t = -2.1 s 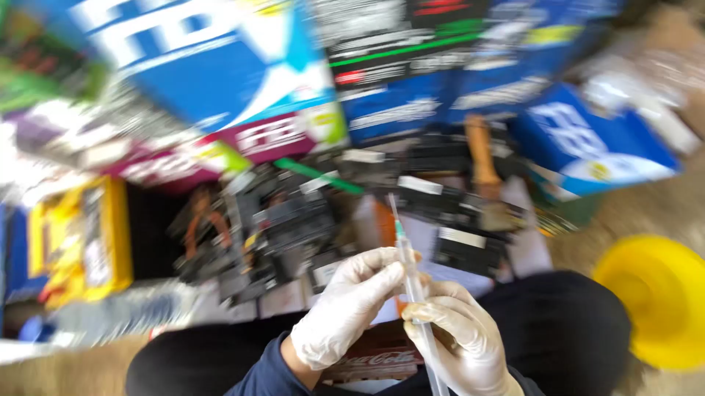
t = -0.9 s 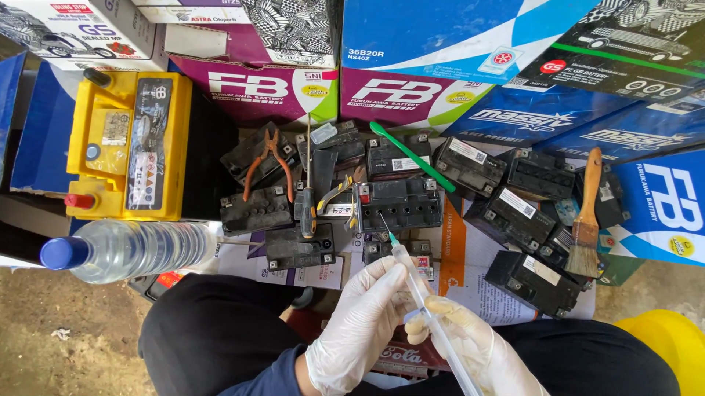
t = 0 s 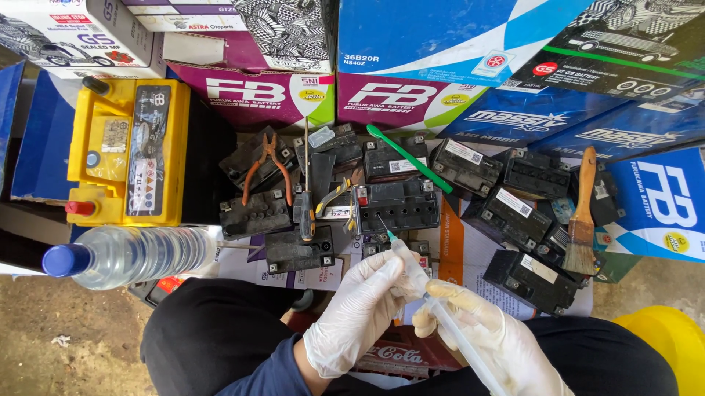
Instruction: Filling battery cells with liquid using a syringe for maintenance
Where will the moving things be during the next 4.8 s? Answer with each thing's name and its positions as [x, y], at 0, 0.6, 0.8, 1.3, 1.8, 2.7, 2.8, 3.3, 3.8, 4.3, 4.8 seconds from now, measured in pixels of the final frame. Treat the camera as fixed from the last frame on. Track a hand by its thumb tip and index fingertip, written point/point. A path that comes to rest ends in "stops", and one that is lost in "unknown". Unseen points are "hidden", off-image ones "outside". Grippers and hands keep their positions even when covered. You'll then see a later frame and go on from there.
clear plastic syringe with green needle hub: [432, 299] [432, 294] [432, 294] [433, 294] [431, 291] [429, 287] [429, 287] [428, 285] [428, 284] stops
right hand: [454, 319]/[424, 290] [474, 336]/[429, 284] [474, 334]/[430, 284] [495, 369]/[429, 282] [499, 382]/[427, 281] [505, 376]/[427, 278] [501, 370]/[428, 277] [495, 355]/[426, 276] [494, 360]/[425, 276] [511, 353]/[424, 269] [497, 360]/[427, 269]

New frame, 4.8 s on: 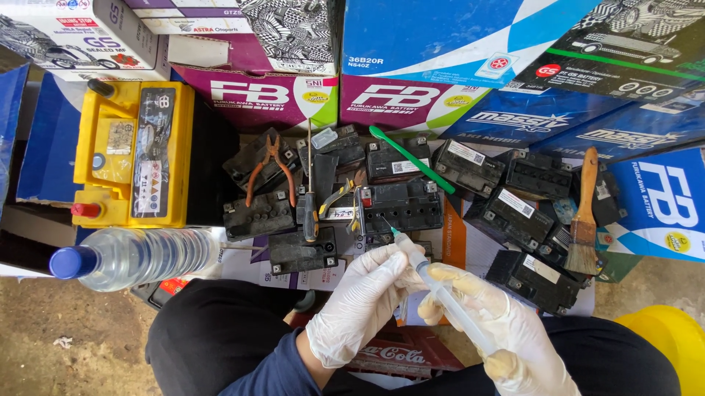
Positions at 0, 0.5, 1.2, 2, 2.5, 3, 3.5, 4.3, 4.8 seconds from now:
clear plastic syringe with green needle hub: [432, 282] [431, 279] [430, 275] [430, 274] [430, 274] [428, 272] stops
right hand: [506, 362]/[433, 271] [501, 349]/[431, 269] [499, 340]/[433, 268] [488, 334]/[433, 269] [482, 326]/[434, 269] [480, 325]/[435, 270] [476, 321]/[434, 271] [473, 319]/[434, 270] [472, 315]/[436, 269]

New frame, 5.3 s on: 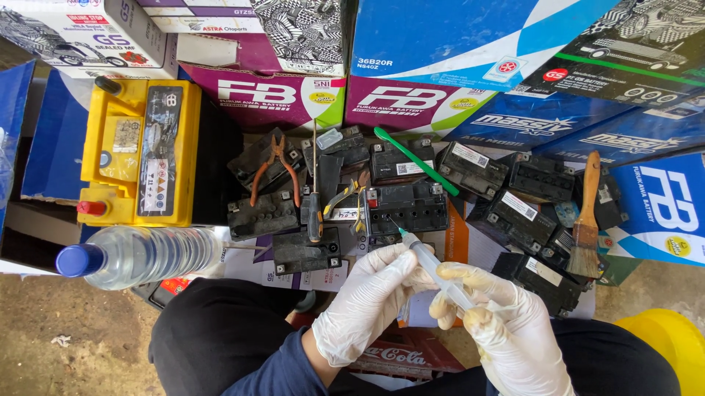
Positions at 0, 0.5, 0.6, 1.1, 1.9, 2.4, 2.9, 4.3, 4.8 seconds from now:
clear plastic syringe with green needle hub: [434, 268] [433, 266] [433, 266] [433, 265] [433, 262] [438, 254] [480, 207] [424, 167] [423, 159]
left hand: [411, 255]/[431, 259] [413, 255]/[431, 257] [411, 255]/[430, 255] [412, 254]/[432, 258] [414, 254]/[435, 255] [418, 249]/[441, 251] [319, 217]/[395, 215] [373, 187]/[387, 177] [376, 188]/[388, 177]
right hand: [474, 311]/[442, 271] [472, 308]/[442, 271] [471, 304]/[443, 270] [470, 300]/[442, 271] [466, 290]/[444, 269] [454, 288]/[451, 245] [531, 209]/[527, 159] [447, 146]/[427, 139] [442, 144]/[420, 143]

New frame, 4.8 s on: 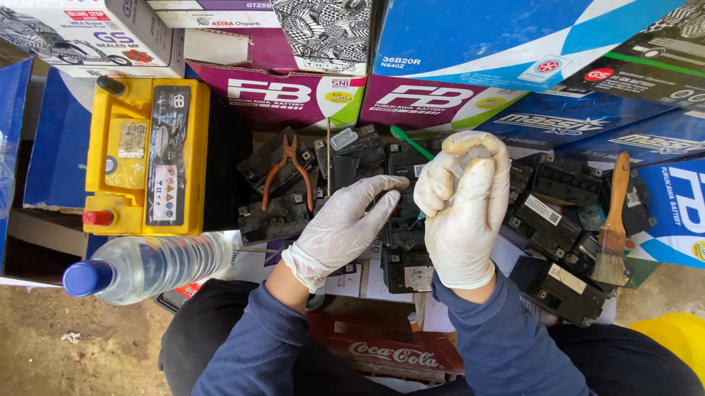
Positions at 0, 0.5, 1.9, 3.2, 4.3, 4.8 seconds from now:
clear plastic syringe with green needle hub: [456, 176] [453, 172] [429, 167] [439, 166] [474, 198] [474, 200]
left hand: [395, 198]/[407, 185] [397, 198]/[408, 186] [399, 197]/[409, 186] [399, 198]/[408, 186] [378, 165]/[396, 151] [311, 143]/[377, 126]
right hand: [480, 161]/[452, 157] [481, 154]/[452, 151] [447, 146]/[414, 130] [470, 144]/[440, 148] [503, 172]/[468, 182] [493, 186]/[467, 172]

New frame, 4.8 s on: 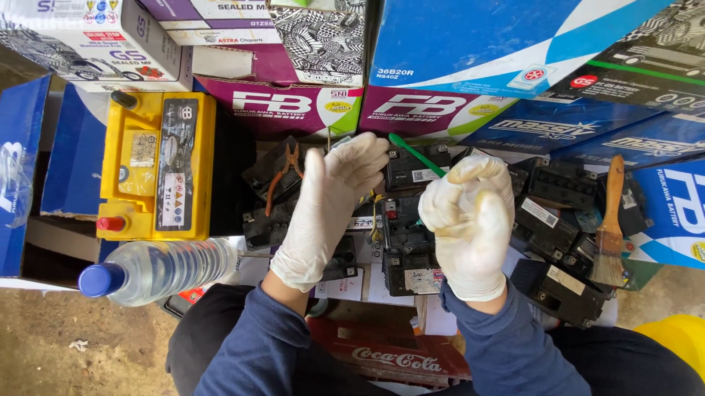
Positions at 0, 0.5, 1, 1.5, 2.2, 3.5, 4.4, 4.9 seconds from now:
clear plastic syringe with green needle hub: [463, 202] [480, 245] outside outside outside outside outside outside
left hand: [310, 152]/[372, 135] [262, 191]/[349, 143] outside/[696, 366] outside outside outside [691, 389]/[694, 378] [691, 393]/[701, 388]
right hand: [479, 189]/[456, 176] [491, 253]/[488, 235] outside outside outside [680, 390]/[687, 383] [683, 384]/[690, 377] [679, 381]/[690, 376]

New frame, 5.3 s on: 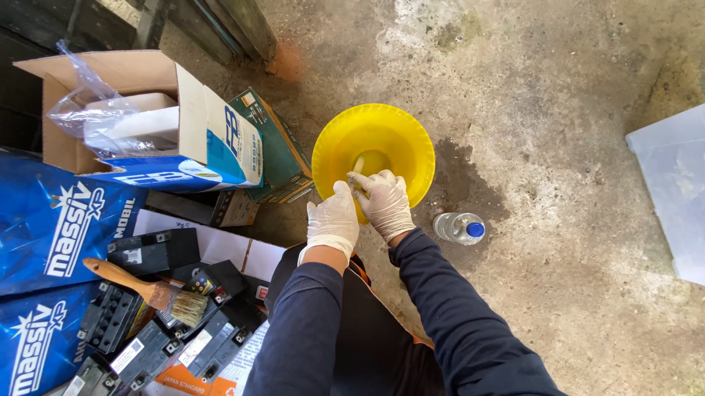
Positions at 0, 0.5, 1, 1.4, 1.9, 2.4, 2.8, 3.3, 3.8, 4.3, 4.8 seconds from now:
clear plastic syringe with green needle hub: [355, 174] [354, 177] [353, 178] [352, 177] [353, 177] [353, 177] [353, 177] [354, 177] [356, 176] [336, 210] outside
left hand: [342, 215]/[346, 203] [343, 220]/[343, 208] [338, 217]/[342, 209] [337, 216]/[342, 209] [337, 215]/[341, 208] [335, 214]/[341, 208] [335, 216]/[340, 209] [334, 215]/[340, 208] [341, 214]/[339, 209] [302, 224]/[291, 210] outside
right hand: [354, 192]/[350, 179] [352, 194]/[348, 182] [350, 196]/[348, 184] [350, 196]/[349, 184] [350, 195]/[350, 184] [350, 194]/[350, 184] [349, 194]/[350, 183] [351, 195]/[350, 183] [352, 192]/[349, 181] [338, 221]/[336, 200] outside

